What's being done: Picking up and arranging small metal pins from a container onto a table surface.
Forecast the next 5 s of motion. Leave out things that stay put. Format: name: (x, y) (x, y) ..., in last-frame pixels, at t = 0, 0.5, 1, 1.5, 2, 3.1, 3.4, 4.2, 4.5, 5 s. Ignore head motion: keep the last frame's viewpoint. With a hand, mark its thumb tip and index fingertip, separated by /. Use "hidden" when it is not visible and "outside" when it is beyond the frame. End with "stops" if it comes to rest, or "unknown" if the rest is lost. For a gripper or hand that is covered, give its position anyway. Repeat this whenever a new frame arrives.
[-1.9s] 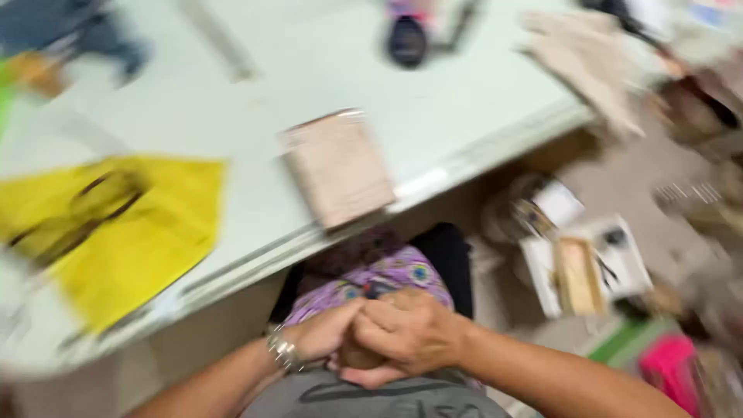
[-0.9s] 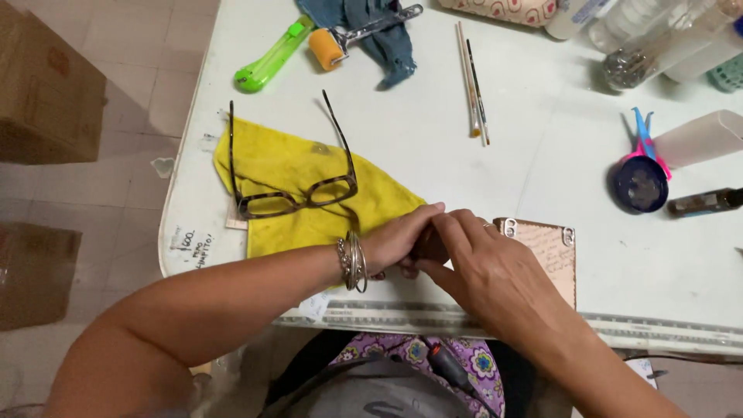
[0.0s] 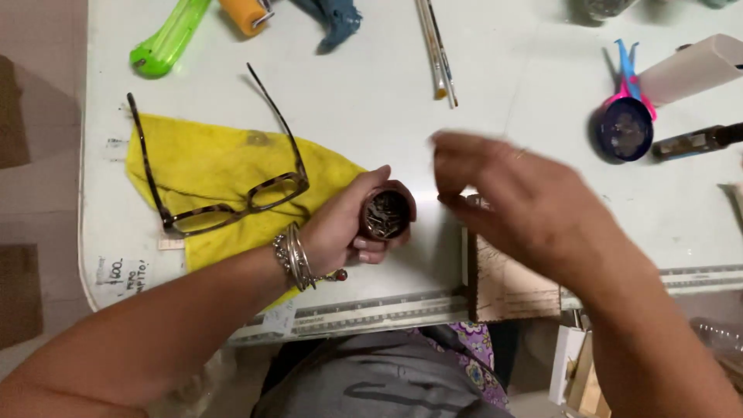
small round brown container: (387, 215) (402, 229) (416, 228) (417, 235) (417, 236) (419, 220) (414, 225) (400, 196) (401, 197) (405, 201)
round brown lid: (423, 189) (494, 142) stops
bunch of small metal screws: (385, 217) (400, 231) (414, 229) (410, 233) (411, 235) (410, 227) (410, 225) (401, 197) (401, 199) (405, 203)
small metal screw: hidden hidden hidden hidden hidden hidden (437, 228) (427, 229) (421, 220) (421, 220)
left hand: (391, 170)/(404, 223) (410, 177)/(435, 227) (412, 189)/(441, 215) (421, 200)/(443, 218) (421, 203)/(444, 222) (415, 201)/(435, 207) (409, 195)/(433, 206) (402, 223)/(413, 175) (416, 218)/(412, 178) (391, 228)/(419, 183)
right hand: (446, 206)/(446, 168) (501, 162)/(512, 140) (429, 254)/(438, 234) (420, 240)/(432, 227) (436, 237)/(439, 230) (420, 219)/(421, 218) (434, 241)/(444, 225) (437, 232)/(448, 230) (444, 229)/(439, 226) (473, 240)/(467, 211)

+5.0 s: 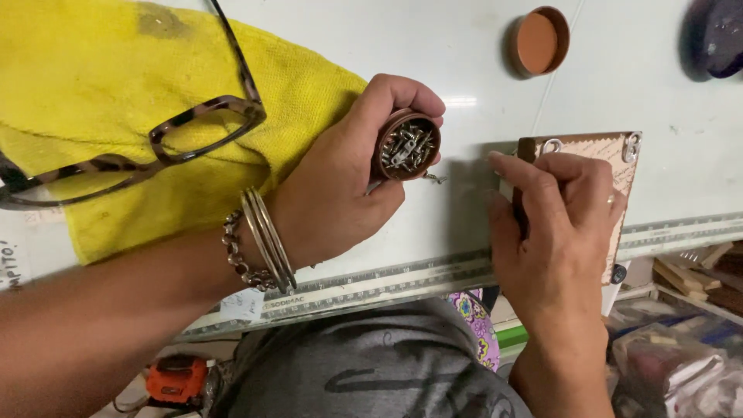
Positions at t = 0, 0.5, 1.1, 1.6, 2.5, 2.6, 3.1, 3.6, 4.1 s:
small round brown container: (407, 145) (416, 164) (419, 169) (419, 174) (423, 148) (419, 135) (397, 108) (388, 99) (385, 97)
bunch of small metal screws: (407, 147) (415, 165) (417, 173) (416, 178) (428, 193) (429, 195) (429, 195) (419, 176) (423, 177)
left hand: (385, 186)/(434, 116) (386, 197)/(448, 135) (387, 203)/(451, 144) (390, 207)/(453, 150) (390, 226)/(472, 146) (386, 195)/(461, 135) (359, 153)/(432, 68) (370, 138)/(409, 49) (373, 133)/(406, 49)
right hand: (498, 197)/(497, 156) (482, 185)/(490, 165) (430, 213)/(437, 186) (447, 217)/(454, 163) (390, 230)/(476, 169) (394, 224)/(490, 163) (421, 203)/(468, 141) (424, 216)/(435, 184) (428, 221)/(453, 172)

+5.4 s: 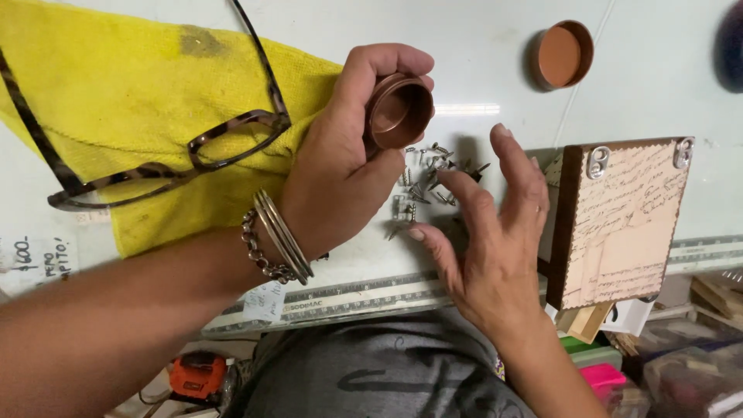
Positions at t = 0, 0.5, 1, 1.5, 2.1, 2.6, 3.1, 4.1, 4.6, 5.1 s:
small round brown container: (399, 111) (399, 111) (402, 110) (400, 110) (400, 110) (401, 110) (399, 108) (378, 93) (381, 94) (385, 96)
left hand: (385, 154)/(423, 68) (383, 154)/(422, 68) (396, 150)/(428, 69) (396, 152)/(427, 68) (399, 151)/(428, 72) (400, 153)/(426, 71) (393, 152)/(427, 69) (378, 147)/(399, 51) (377, 148)/(405, 57) (386, 150)/(409, 59)
right hand: (416, 229)/(446, 173) (426, 250)/(480, 164) (444, 293)/(475, 258) (433, 283)/(458, 233) (426, 268)/(452, 201) (438, 233)/(498, 163) (440, 235)/(484, 189) (453, 244)/(485, 223) (463, 264)/(475, 263) (509, 261)/(542, 270)

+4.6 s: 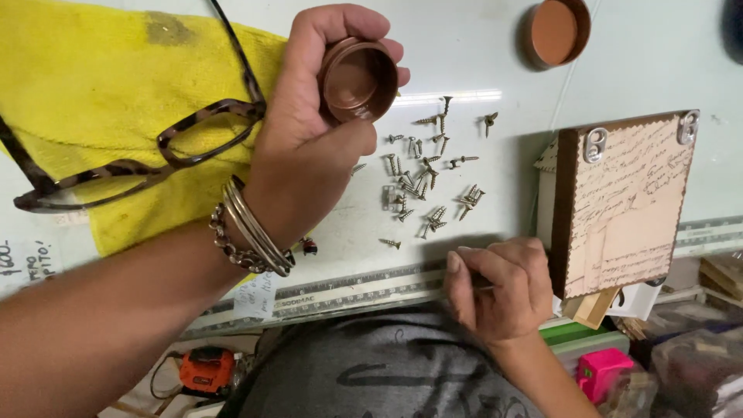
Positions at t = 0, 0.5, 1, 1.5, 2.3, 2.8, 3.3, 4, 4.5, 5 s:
left hand: (357, 139)/(379, 38) (367, 140)/(384, 40) (364, 139)/(386, 42) (363, 139)/(384, 43) (364, 141)/(385, 44) (362, 141)/(387, 43) (368, 139)/(391, 43) (375, 149)/(386, 45) (371, 141)/(385, 40) (365, 144)/(388, 44)
right hand: (456, 255)/(468, 254) (504, 251)/(537, 260) (466, 231)/(525, 204) (455, 233)/(514, 213) (468, 241)/(522, 213) (454, 232)/(501, 203) (470, 209)/(476, 179) (479, 204)/(475, 192) (499, 211)/(486, 188) (490, 229)/(495, 210)

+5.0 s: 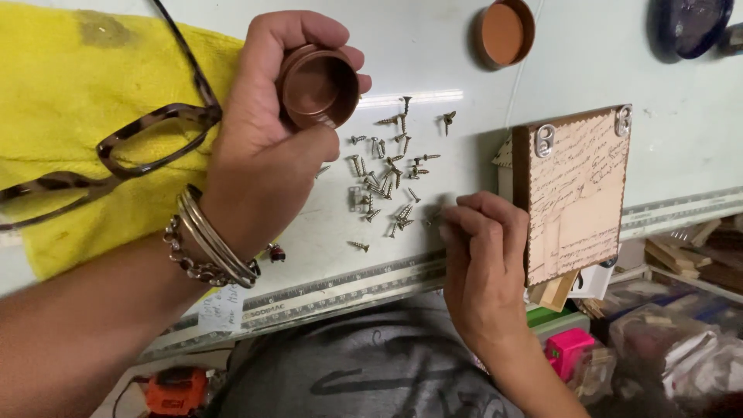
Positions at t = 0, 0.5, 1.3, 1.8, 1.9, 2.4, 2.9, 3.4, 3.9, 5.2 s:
thin metal pin: hidden hidden (405, 199) (543, 201) (536, 192) (523, 186) (512, 188) (511, 189) (510, 193) hidden
right hand: (452, 225)/(455, 207) (433, 231)/(434, 215) (421, 199)/(428, 188) (548, 207)/(561, 208) (545, 199)/(565, 193) (534, 191)/(607, 211) (525, 196)/(606, 205) (526, 201)/(606, 200) (528, 200)/(587, 193) (369, 271)/(422, 189)

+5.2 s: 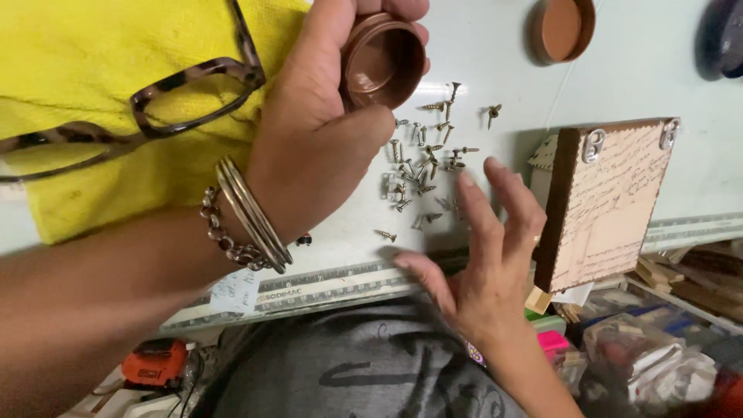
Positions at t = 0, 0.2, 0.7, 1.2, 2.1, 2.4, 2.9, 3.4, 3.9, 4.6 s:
small round brown container: (383, 63) (384, 62) (381, 59) (383, 59) (392, 74) (392, 62) (392, 61) (394, 58) (398, 63) (404, 81)
bunch of small metal screws: (424, 166) (424, 166) (413, 160) (414, 157) (434, 187) (434, 187) (408, 170) (439, 184) stops
short round-headed screw: hidden hidden hidden hidden hidden hidden hidden (472, 142) (486, 149) (474, 100)
left hand: (380, 117)/(418, 10) (388, 112)/(420, 14) (376, 119)/(417, 10) (377, 118)/(418, 12) (391, 127)/(436, 20) (380, 124)/(424, 8) (386, 121)/outside (385, 122)/outside (379, 127)/outside (368, 143)/(456, 16)
right hand: (398, 259)/(467, 178) (367, 265)/(493, 157) (374, 196)/(424, 115) (436, 160)/(439, 119) (425, 55)/(413, 45) (472, 110)/(464, 104) (415, 137)/(409, 119) (472, 151)/(482, 137) (495, 155)/(519, 131) (488, 115)/(540, 66)

